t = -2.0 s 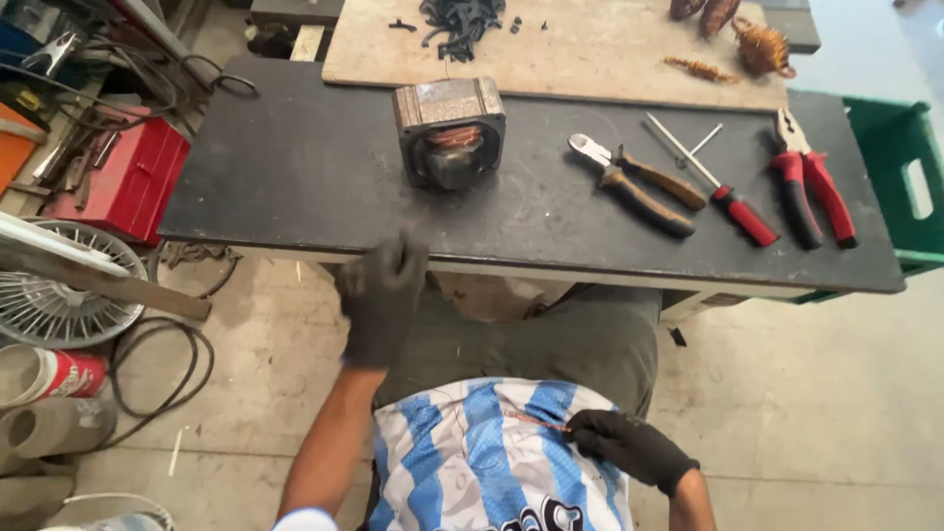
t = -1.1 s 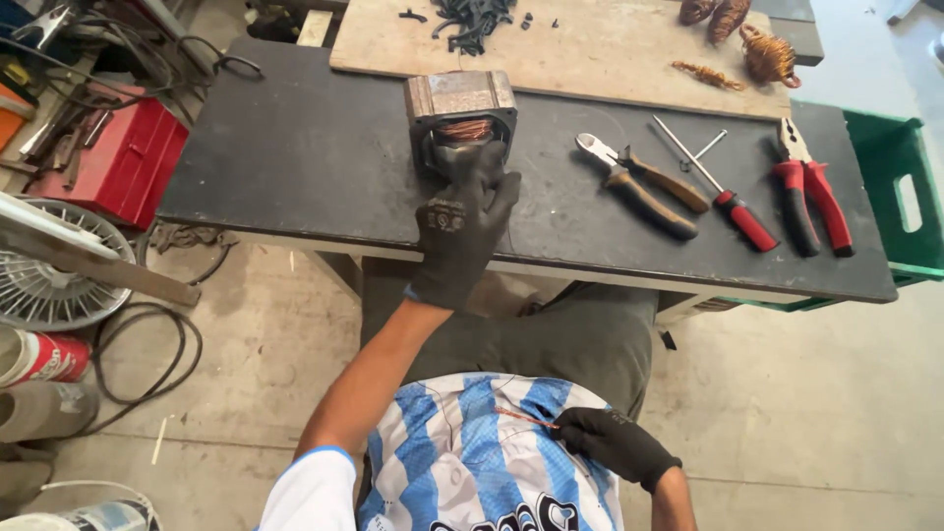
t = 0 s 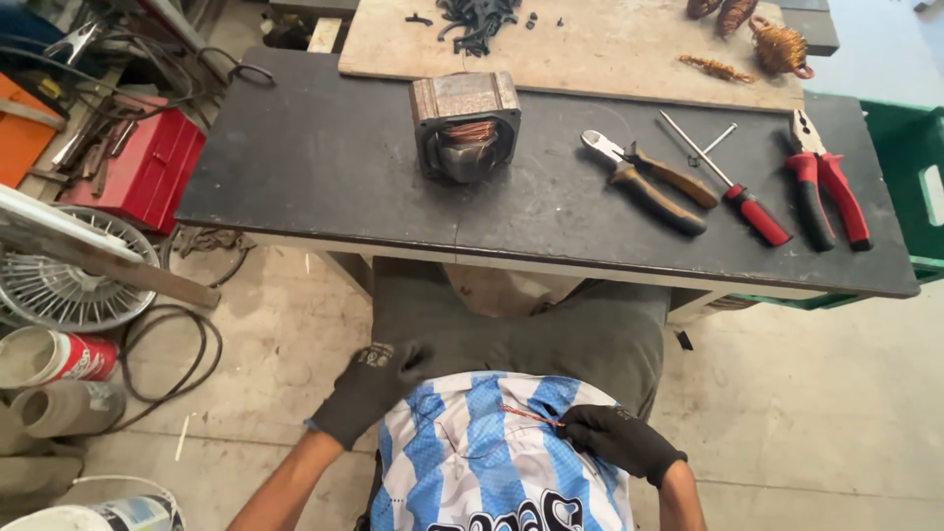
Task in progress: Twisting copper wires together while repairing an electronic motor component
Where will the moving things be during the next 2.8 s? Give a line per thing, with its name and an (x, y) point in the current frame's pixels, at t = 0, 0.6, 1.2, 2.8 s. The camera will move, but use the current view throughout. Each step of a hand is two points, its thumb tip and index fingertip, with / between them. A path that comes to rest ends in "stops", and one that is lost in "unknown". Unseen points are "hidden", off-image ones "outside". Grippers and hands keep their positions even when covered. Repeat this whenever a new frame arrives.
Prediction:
left hand: (423, 374)/(424, 355) (499, 174)/(509, 173) (420, 303)/(410, 321) (388, 333)/(366, 350)

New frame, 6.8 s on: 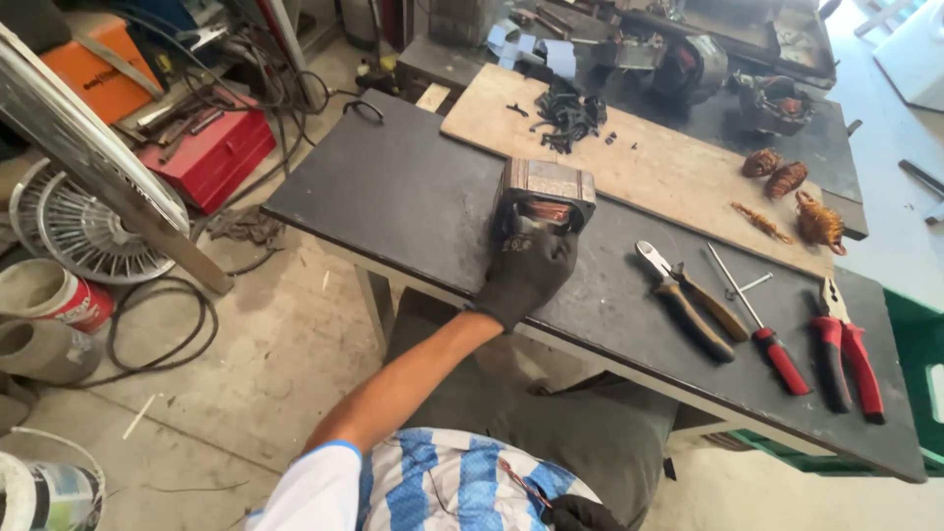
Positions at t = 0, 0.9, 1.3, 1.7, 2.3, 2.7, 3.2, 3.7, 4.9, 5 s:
left hand: (568, 240)/(553, 270) (412, 381)/(372, 353) (554, 256)/(532, 241) (554, 233)/(538, 244) (367, 378)/(374, 344) (552, 254)/(537, 231) (548, 248)/(533, 249) (381, 381)/(383, 363) (393, 381)/(389, 368) (384, 382)/(367, 357)

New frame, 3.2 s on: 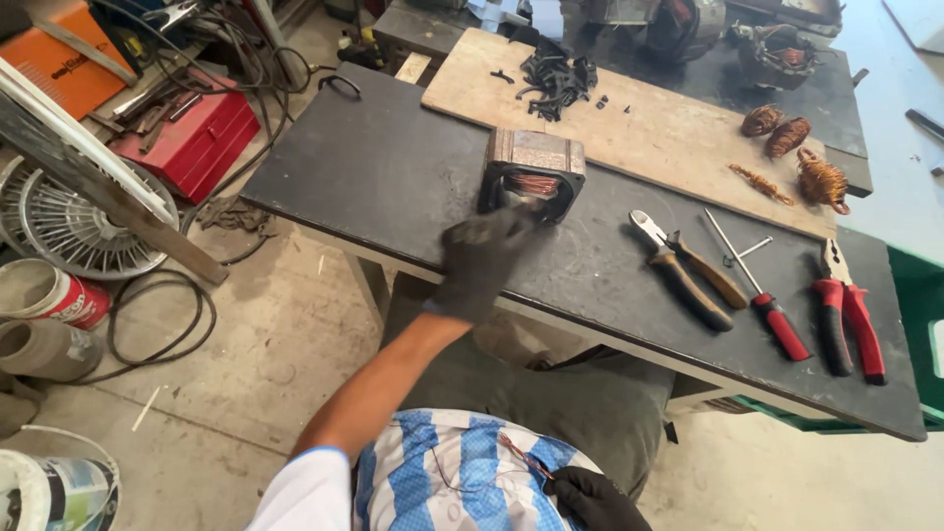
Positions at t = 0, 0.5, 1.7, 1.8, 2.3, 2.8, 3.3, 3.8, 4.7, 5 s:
left hand: (537, 231)/(520, 233) (374, 373)/(375, 354) (387, 371)/(382, 359) (378, 373)/(360, 348) (548, 240)/(541, 234) (488, 250)/(498, 239) (358, 298)/(351, 284) (558, 236)/(541, 256) (363, 300)/(345, 270) (523, 229)/(515, 212)

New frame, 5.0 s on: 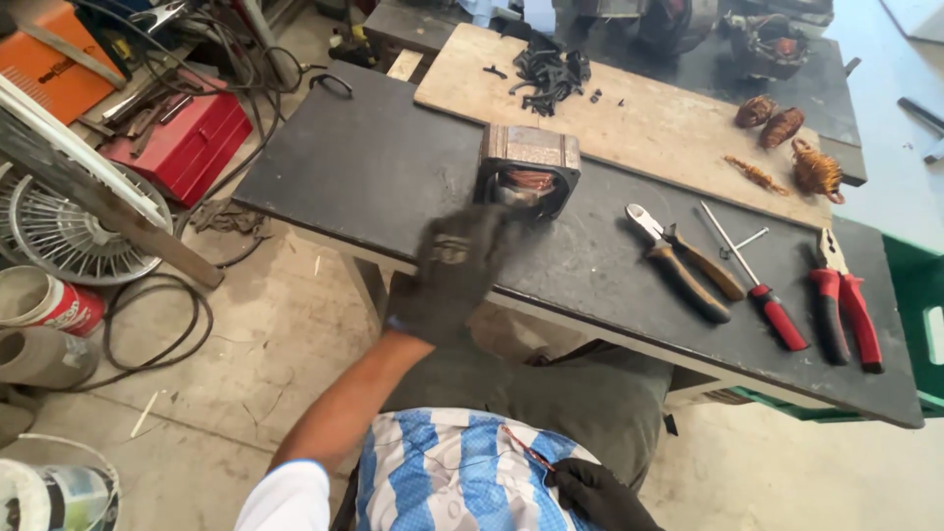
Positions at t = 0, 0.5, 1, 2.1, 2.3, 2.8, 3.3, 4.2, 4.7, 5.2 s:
left hand: (513, 230)/(505, 212) (480, 245)/(464, 262) (375, 281)/(363, 257) (412, 282)/(394, 295) (441, 278)/(430, 282) (426, 363)/(426, 339) (495, 237)/(472, 221) (488, 217)/(483, 229) (493, 210)/(483, 224) (475, 227)/(472, 238)

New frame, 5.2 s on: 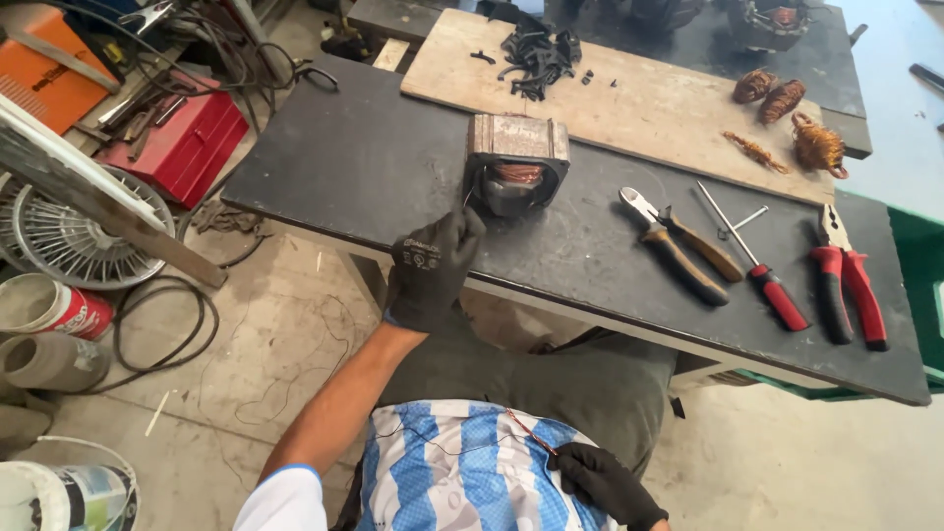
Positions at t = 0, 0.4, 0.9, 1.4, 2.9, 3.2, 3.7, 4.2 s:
left hand: (464, 217)/(460, 228) (472, 197)/(451, 214) (469, 99)/(460, 82) (487, 88)/(492, 101) (441, 353)/(440, 314) (540, 249)/(511, 203) (502, 202)/(491, 216) (515, 186)/(496, 201)

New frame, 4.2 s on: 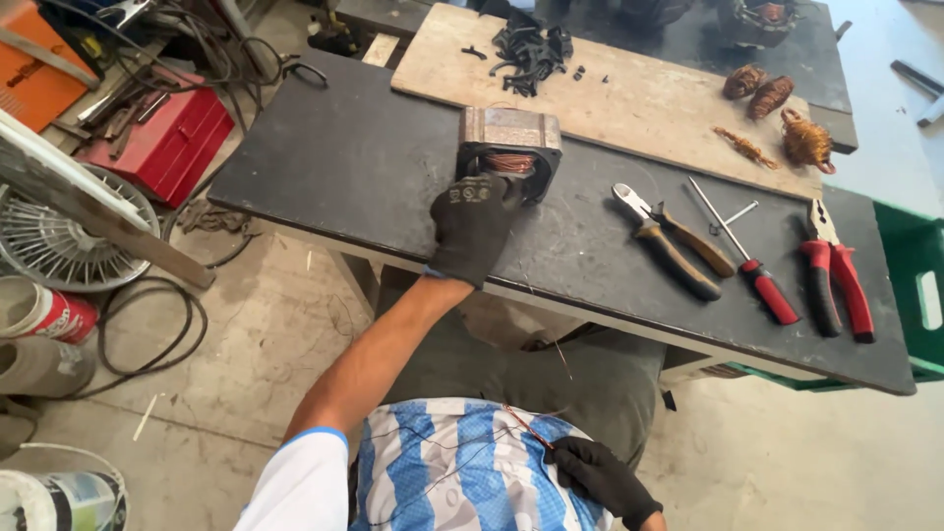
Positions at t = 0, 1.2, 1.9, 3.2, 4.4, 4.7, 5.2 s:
twisted copper wire bundle with trailing strand: (533, 432) (532, 431) (534, 430) (533, 431) (531, 424) (557, 360) (577, 390)
left hand: (514, 182)/(494, 198) (445, 264)/(426, 247) (494, 205)/(483, 199) (467, 201)/(453, 215) (436, 288)/(419, 250) (554, 418)/(538, 359) (499, 341)/(510, 333)
right hand: (559, 453)/(550, 467) (561, 454)/(548, 464) (561, 453)/(550, 464) (558, 452)/(547, 464) (560, 449)/(549, 458) (580, 384)/(565, 379) (606, 430)/(594, 421)

